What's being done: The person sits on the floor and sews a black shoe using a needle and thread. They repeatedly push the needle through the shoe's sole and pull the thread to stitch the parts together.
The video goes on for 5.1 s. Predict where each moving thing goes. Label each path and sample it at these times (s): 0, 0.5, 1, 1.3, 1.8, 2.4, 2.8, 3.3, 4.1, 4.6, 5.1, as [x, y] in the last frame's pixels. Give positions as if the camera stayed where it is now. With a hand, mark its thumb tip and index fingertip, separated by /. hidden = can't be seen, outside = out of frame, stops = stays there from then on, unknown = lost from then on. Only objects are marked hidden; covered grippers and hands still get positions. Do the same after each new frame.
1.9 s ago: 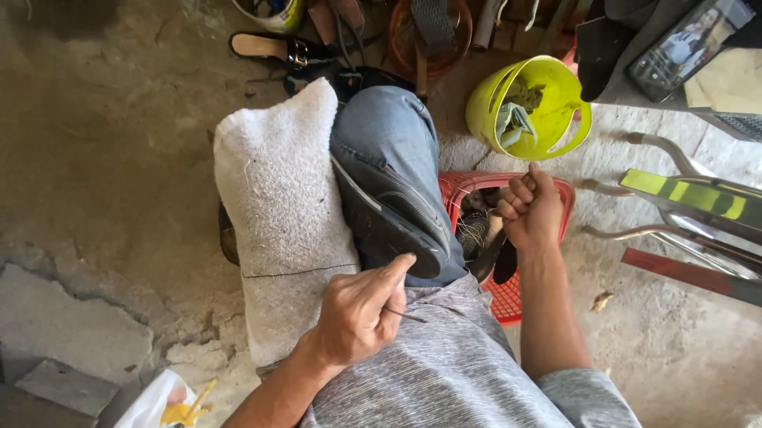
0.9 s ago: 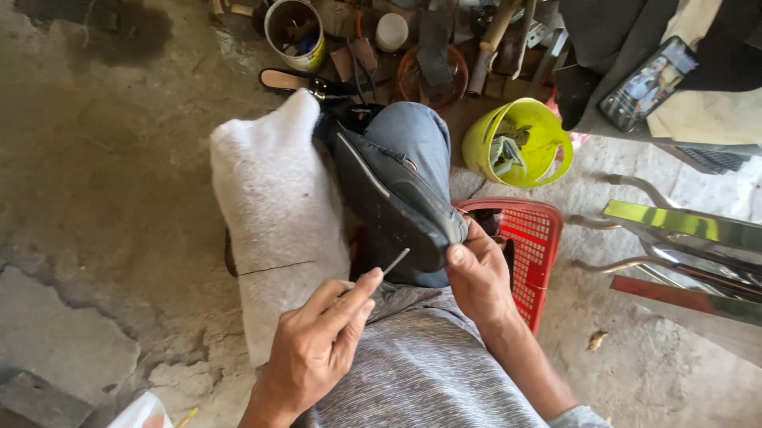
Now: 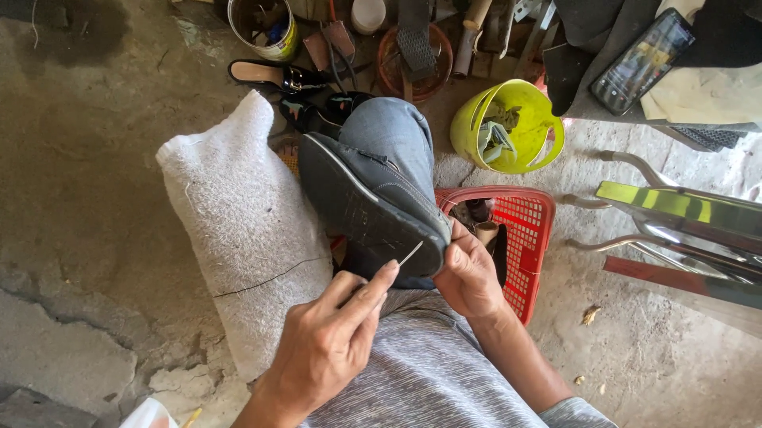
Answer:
black loafer shoe: [374, 206] [360, 222] [369, 206] [372, 194] [375, 189] [374, 192] [373, 191] [371, 188] [333, 213] stops
sewing awl needle: [407, 256] [354, 280] hidden hidden hidden hidden hidden hidden hidden [304, 273] hidden
left hand: [378, 298]/[394, 263] [325, 316]/[345, 280] [352, 303]/[375, 263] [347, 294]/[373, 262] [355, 287]/[377, 254] [360, 283]/[372, 257] [360, 280]/[371, 257] [369, 263]/[378, 248] [293, 284]/[298, 274] [301, 284]/[304, 272] [303, 295]/[309, 272]
right hand: [450, 252]/[429, 229] [387, 286]/[377, 278] [399, 273]/[389, 269] [398, 260]/[397, 263] [406, 254]/[413, 263] [406, 254]/[415, 265] [405, 252]/[429, 265] [403, 253]/[417, 263] [497, 204]/[511, 188] [422, 292]/[415, 287] [395, 250]/[385, 241]

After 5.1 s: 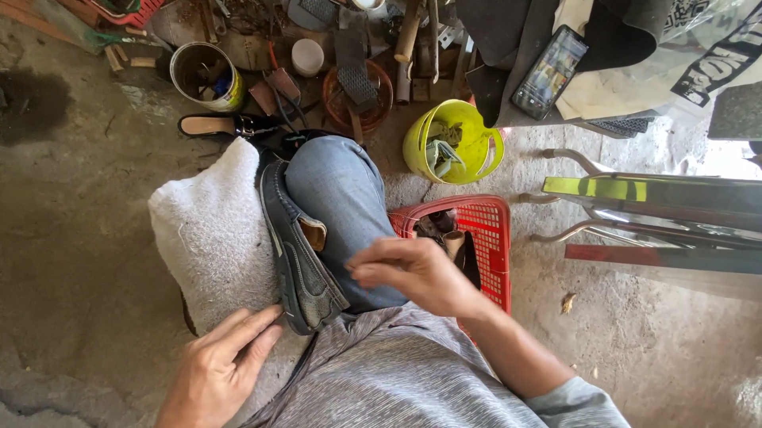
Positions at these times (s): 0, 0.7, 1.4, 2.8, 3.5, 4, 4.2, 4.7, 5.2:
black loafer shoe: [300, 252] [297, 251] [301, 252] [316, 252] [318, 237] [313, 232] [309, 232] [315, 247] [310, 235]
sewing awl needle: hidden hidden hidden hidden [278, 320] [356, 317] [333, 333] [337, 367] [346, 265]
black sewing thread: hidden hidden hidden hidden [280, 297] [295, 303] [301, 306] [317, 312] hidden
left hand: [277, 336]/[281, 312] [270, 331]/[277, 307] [282, 318]/[277, 299] [270, 331]/[266, 340] [296, 321]/[304, 314] [349, 298]/[354, 290] [358, 326]/[355, 329] [333, 331]/[318, 373] [338, 267]/[322, 248]
right hand: [358, 277]/[347, 269] [318, 296]/[304, 291] [337, 276]/[335, 282] [466, 249]/[480, 268] [352, 291]/[351, 226] [358, 278]/[353, 211] [354, 285]/[348, 219] [335, 293]/[326, 240] [370, 261]/[357, 205]

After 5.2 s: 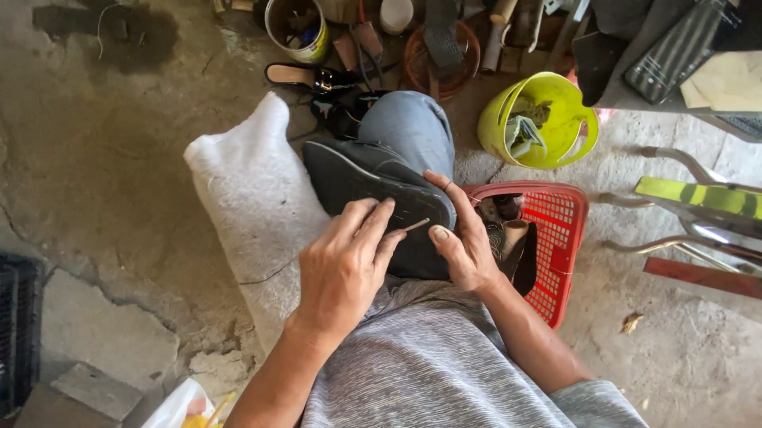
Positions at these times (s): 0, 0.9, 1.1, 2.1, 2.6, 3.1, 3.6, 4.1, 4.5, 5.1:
black loafer shoe: [379, 193] [383, 196] [382, 194] [386, 207] [389, 203] [389, 203] [390, 196] [396, 194] [404, 187] [392, 196]
sewing awl needle: [412, 227] [389, 212] [380, 200] [15, 400] [155, 358] [279, 321] [387, 288] [425, 299] [447, 284] [399, 302]
left hand: [404, 227]/[391, 205] [394, 213]/[387, 201] [397, 217]/[388, 217] [121, 365]/[100, 343] [109, 309]/[95, 297] [364, 270]/[384, 254] [390, 274]/[404, 238] [413, 273]/[424, 234] [430, 260]/[444, 220] [411, 275]/[422, 245]
right hand: [436, 228]/[432, 170] [427, 231]/[429, 171] [425, 235]/[430, 174] [391, 270]/[420, 195] [418, 263]/[433, 223] [486, 194]/[500, 215] [524, 167]/[520, 189] [524, 120]/[521, 142] [499, 133]/[499, 149] [557, 174]/[544, 189]

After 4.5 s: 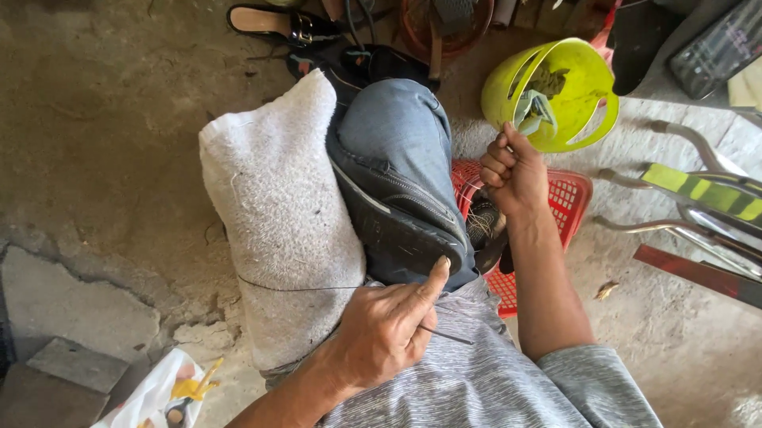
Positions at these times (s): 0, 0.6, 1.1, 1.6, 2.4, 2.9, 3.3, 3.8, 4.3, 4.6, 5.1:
black loafer shoe: [396, 208] [383, 224] [396, 230] [417, 247] [428, 239] [417, 226] [414, 225] [422, 232] [377, 237] stops
sewing awl needle: [443, 334] [389, 356] hidden hidden [375, 338] [481, 303] [531, 303] [523, 302] [368, 308] hidden hidden
left hand: [424, 297]/[443, 261] [403, 322]/[417, 291] [406, 329]/[423, 298] [405, 343]/[419, 307] [407, 318]/[398, 270] [437, 358]/[465, 330] [485, 344]/[519, 315] [473, 345]/[511, 316] [339, 348]/[364, 313] [342, 343]/[366, 305] [341, 333]/[369, 299]
right hand: [508, 125]/[506, 144] [571, 185]/[553, 198] [502, 263]/[494, 224] [483, 317]/[478, 291] [523, 296]/[490, 264] [526, 264]/[503, 243] [524, 262]/[518, 234] [529, 276]/[498, 242] [396, 312]/[385, 297] [397, 311]/[383, 296] [396, 309]/[378, 287]

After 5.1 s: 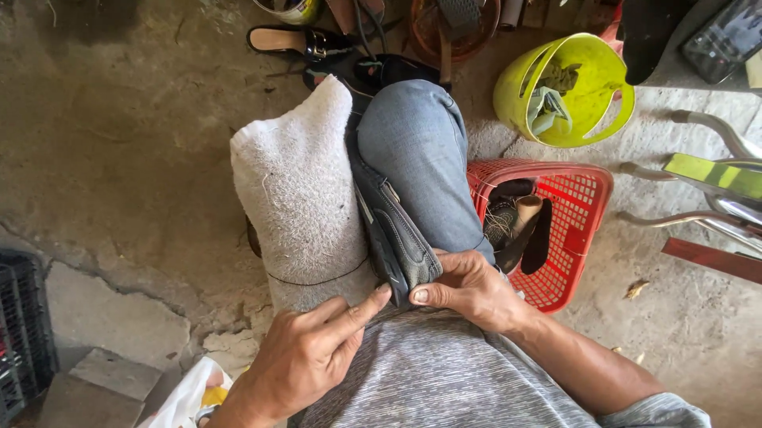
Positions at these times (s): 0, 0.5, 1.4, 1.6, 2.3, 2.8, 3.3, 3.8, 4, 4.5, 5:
black loafer shoe: [395, 226] [396, 229] [394, 226] [391, 229] [335, 230] [347, 226] [349, 225] [355, 220] [359, 218] [361, 220] [394, 209]
left hand: [361, 324]/[387, 289] [375, 318]/[394, 286] [389, 306]/[397, 279] [368, 306]/[372, 285] [284, 298]/[288, 274] [299, 297]/[303, 274] [298, 290]/[308, 273] [306, 267]/[310, 255] [316, 274]/[319, 254] [278, 283]/[231, 302] [293, 271]/[314, 293]
right hand: [414, 299]/[396, 279] [418, 296]/[398, 278] [418, 292]/[399, 275] [406, 299]/[394, 282] [505, 382]/[479, 374] [363, 269]/[347, 263] [360, 264]/[347, 261] [380, 248]/[362, 245] [396, 247]/[374, 241] [394, 248]/[373, 244] [489, 200]/[481, 181]

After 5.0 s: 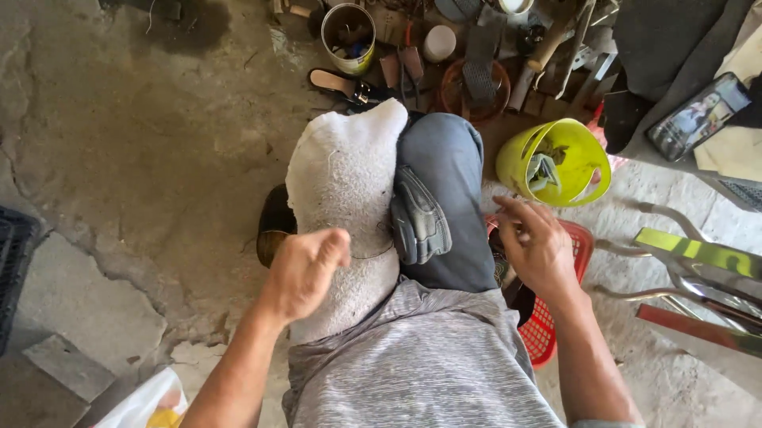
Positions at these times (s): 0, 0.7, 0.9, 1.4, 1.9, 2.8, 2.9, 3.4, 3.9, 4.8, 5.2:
sewing awl needle: hidden hidden [366, 277] [378, 259] [390, 238] [436, 267] [433, 273] [448, 233] [383, 249] [382, 269] [381, 277]
black sewing thread: hidden hidden [406, 258] [402, 281] [435, 233] [424, 224] [442, 225] hidden hidden [207, 272] [315, 250]
left hand: [338, 239]/[341, 274] [391, 260]/[396, 256] [397, 285]/[385, 296] [395, 294]/[373, 328] [413, 227]/[409, 226] [434, 259]/[424, 263] [446, 272]/[444, 281] [437, 218]/[446, 180] [407, 254]/[406, 258] [63, 283]/[61, 315] [386, 266]/[388, 238]
right hand: [500, 218]/[495, 201] [405, 266]/[414, 214] [408, 267]/[420, 220] [396, 274]/[406, 236] [429, 268]/[464, 206] [441, 263]/[472, 201] [443, 263]/[472, 202] [435, 266]/[470, 203] [413, 263]/[437, 209] [545, 239]/[528, 237] [556, 238]/[548, 250]

